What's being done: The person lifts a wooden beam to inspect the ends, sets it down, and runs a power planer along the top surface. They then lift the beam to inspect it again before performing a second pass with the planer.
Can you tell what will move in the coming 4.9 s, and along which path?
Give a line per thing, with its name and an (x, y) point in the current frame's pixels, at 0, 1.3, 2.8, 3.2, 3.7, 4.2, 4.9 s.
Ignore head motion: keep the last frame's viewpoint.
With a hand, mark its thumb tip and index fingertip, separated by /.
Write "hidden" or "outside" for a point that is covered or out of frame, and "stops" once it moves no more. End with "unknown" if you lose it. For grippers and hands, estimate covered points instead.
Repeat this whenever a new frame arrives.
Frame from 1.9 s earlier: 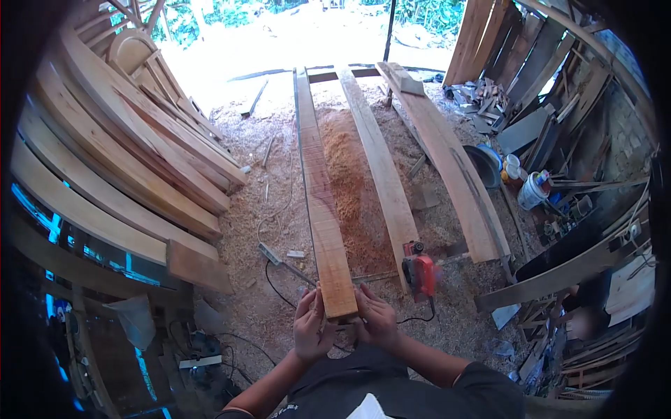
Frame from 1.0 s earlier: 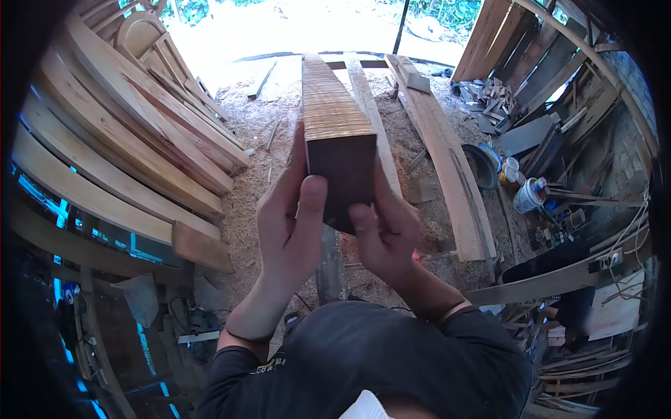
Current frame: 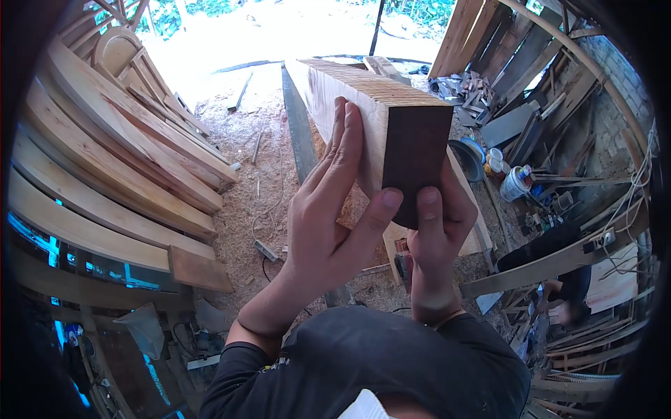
long wooden beam with reddish grain: (362, 105) (338, 143) (333, 250) (332, 260) (322, 162) stops
red electric planer: (404, 267) (404, 267) (404, 267) (404, 267) (404, 267) (407, 283) (344, 377)
black power cord: (385, 309) (385, 309) (385, 309) (385, 309) (385, 309) (366, 319) (297, 377)
left hand: (391, 195)/(351, 113) (365, 230)/(334, 163) (342, 323)/(339, 306) (340, 322)/(338, 307) (337, 323)/(339, 310) (326, 339)/(329, 333) (326, 409)/(328, 403)
right hand: (420, 189)/(433, 136) (394, 218)/(412, 173) (359, 319)/(356, 306) (357, 319)/(354, 306) (392, 288)/(397, 276) (409, 279)/(409, 281) (370, 390)/(356, 382)

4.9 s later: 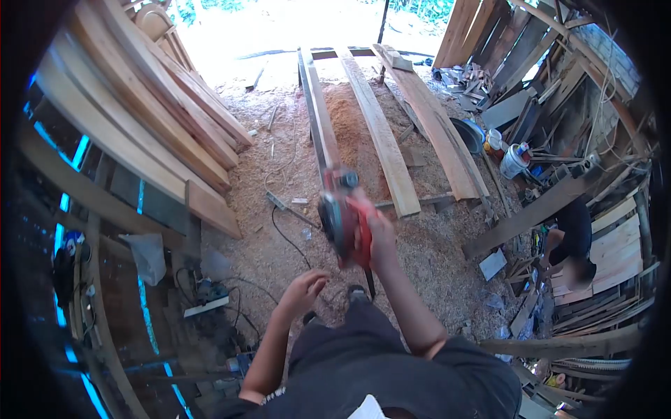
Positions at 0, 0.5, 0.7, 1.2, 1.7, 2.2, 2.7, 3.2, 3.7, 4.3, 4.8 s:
red electric planer: (347, 220) (311, 118) (326, 88) (316, 101) (300, 90) (301, 81) (310, 67) (311, 67) (309, 63) stops
black power cord: (299, 249) (318, 245) (299, 239) (225, 196) (229, 166) (233, 129) (246, 106) (249, 95) (252, 90) (267, 84) (269, 83)
left hand: (326, 283)/(328, 277) (306, 258)/(301, 258) (268, 241)/(268, 239) (188, 123)/(177, 140) (191, 108)/(186, 121) (216, 79)/(209, 85) (245, 60)/(240, 65) (249, 52)/(245, 58) (252, 51)/(248, 55) (260, 50)/(255, 52) (262, 50)/(256, 51)
right hand: (372, 212)/(359, 216) (362, 95)/(325, 103) (360, 69)/(336, 78) (327, 79)/(320, 90) (307, 69)/(303, 78) (306, 64)/(302, 69) (313, 60)/(311, 64) stops

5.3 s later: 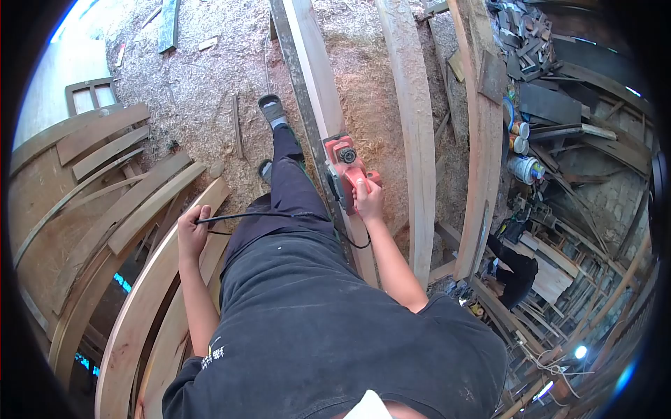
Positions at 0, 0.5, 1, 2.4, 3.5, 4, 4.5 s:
red electric planer: (346, 173) (336, 125) (323, 71) (364, 255) (358, 252) (357, 223) (352, 178)
black power cord: (257, 214) (246, 152) (232, 126) (294, 315) (282, 316) (277, 282) (268, 215)
left hand: (209, 205)/(200, 224) (195, 141)/(183, 162) (174, 156)/(169, 177) (254, 318)/(243, 328) (245, 315)/(235, 324) (236, 282)/(224, 295) (223, 219)/(208, 235)
right hand: (359, 178)/(354, 187) (351, 132)/(345, 145) (339, 65)/(329, 79) (378, 252)/(370, 258) (373, 249)/(366, 254) (371, 221)/(364, 230) (365, 182)/(358, 193)

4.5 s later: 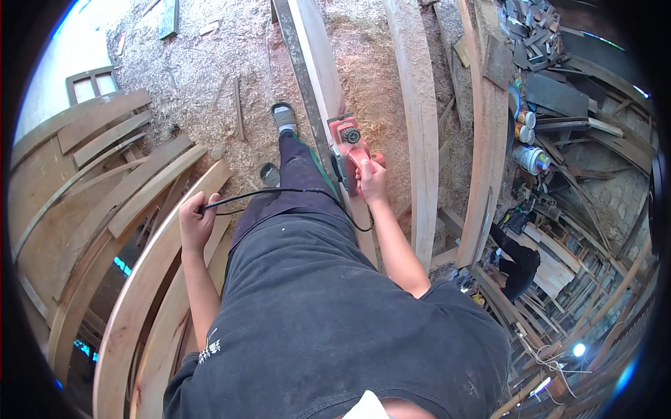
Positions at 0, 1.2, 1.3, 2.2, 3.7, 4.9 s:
red electric planer: (350, 155) (323, 28) (320, 17) outside (352, 70) (390, 322)
black power cord: (262, 191) (227, 18) (223, 7) outside (137, 179) (314, 365)
left hand: (217, 195)/(201, 211) (177, 29)/(156, 43) (176, 17)/(155, 30) outside/(128, 9) (81, 179)/(80, 207) (279, 369)/(277, 373)
right hand: (364, 159)/(357, 171) (334, 38)/(331, 53) (331, 28)/(327, 43) outside (391, 52)/(371, 59) (408, 318)/(399, 314)

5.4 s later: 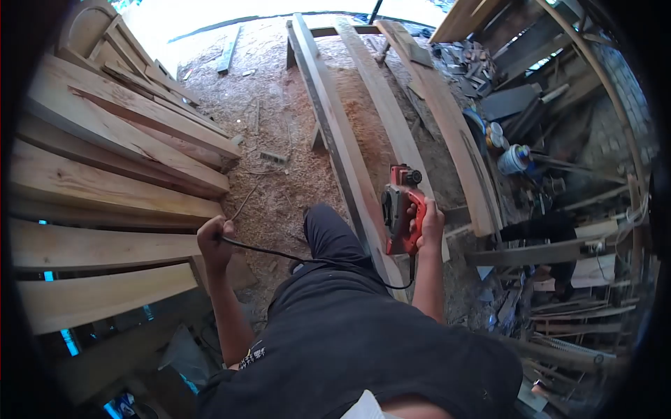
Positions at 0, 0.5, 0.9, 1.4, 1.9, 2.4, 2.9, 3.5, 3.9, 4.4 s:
long wooden beam with reddish grain: (344, 147) (344, 147) (344, 147) (344, 147) (344, 147) (344, 147) (344, 147) (384, 238) (384, 237) (452, 258)
red electric planer: (405, 212) (436, 319) (449, 357) (462, 335) (457, 282) (446, 249) stops
black power cord: (288, 256) outside outside (448, 386) (448, 334) (450, 290) (457, 290) stops
left hand: (230, 222)/(221, 237) (297, 357)/(288, 369) (339, 402)/(334, 404) (364, 355)/(358, 357) (376, 334)/(371, 335) (392, 324)/(386, 324) (403, 316)/(389, 306) (397, 312)/(392, 294) (401, 312)/(391, 297) (449, 324)/(436, 307)
right hand: (429, 199)/(416, 205) (455, 307)/(444, 310) (464, 345)/(456, 351) (476, 328)/(468, 332) (466, 273)/(459, 277) (453, 242)/(447, 246) (445, 267)/(453, 253) (409, 306)/(407, 289) (409, 310)/(410, 294) (456, 321)/(463, 305)

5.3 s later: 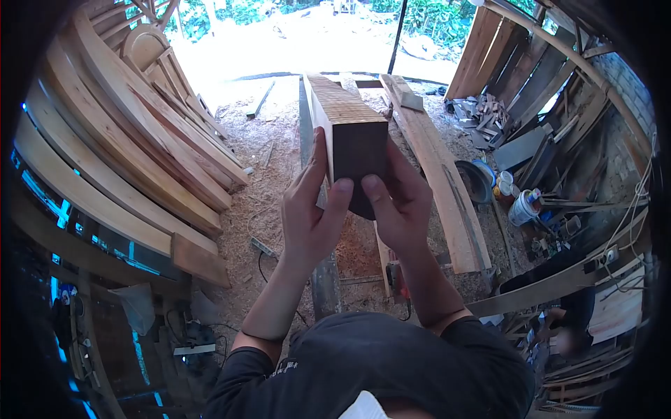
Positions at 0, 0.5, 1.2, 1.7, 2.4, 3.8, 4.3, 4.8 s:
long wooden beam with reddish grain: (338, 115) (338, 106) (342, 100) (340, 104) (336, 108) (327, 111) (328, 110) (326, 124)
left hand: (342, 181)/(318, 137) (339, 168)/(315, 125) (341, 153)/(316, 112) (342, 163)/(315, 115) (335, 173)/(310, 126) (314, 166)/(299, 127) (313, 170)/(297, 131) (314, 192)/(297, 149)
right hand: (363, 179)/(380, 129) (363, 167)/(382, 125) (367, 147)/(385, 110) (367, 156)/(378, 123) (357, 170)/(378, 129) (337, 163)/(359, 125) (335, 170)/(359, 129) (336, 190)/(359, 149)

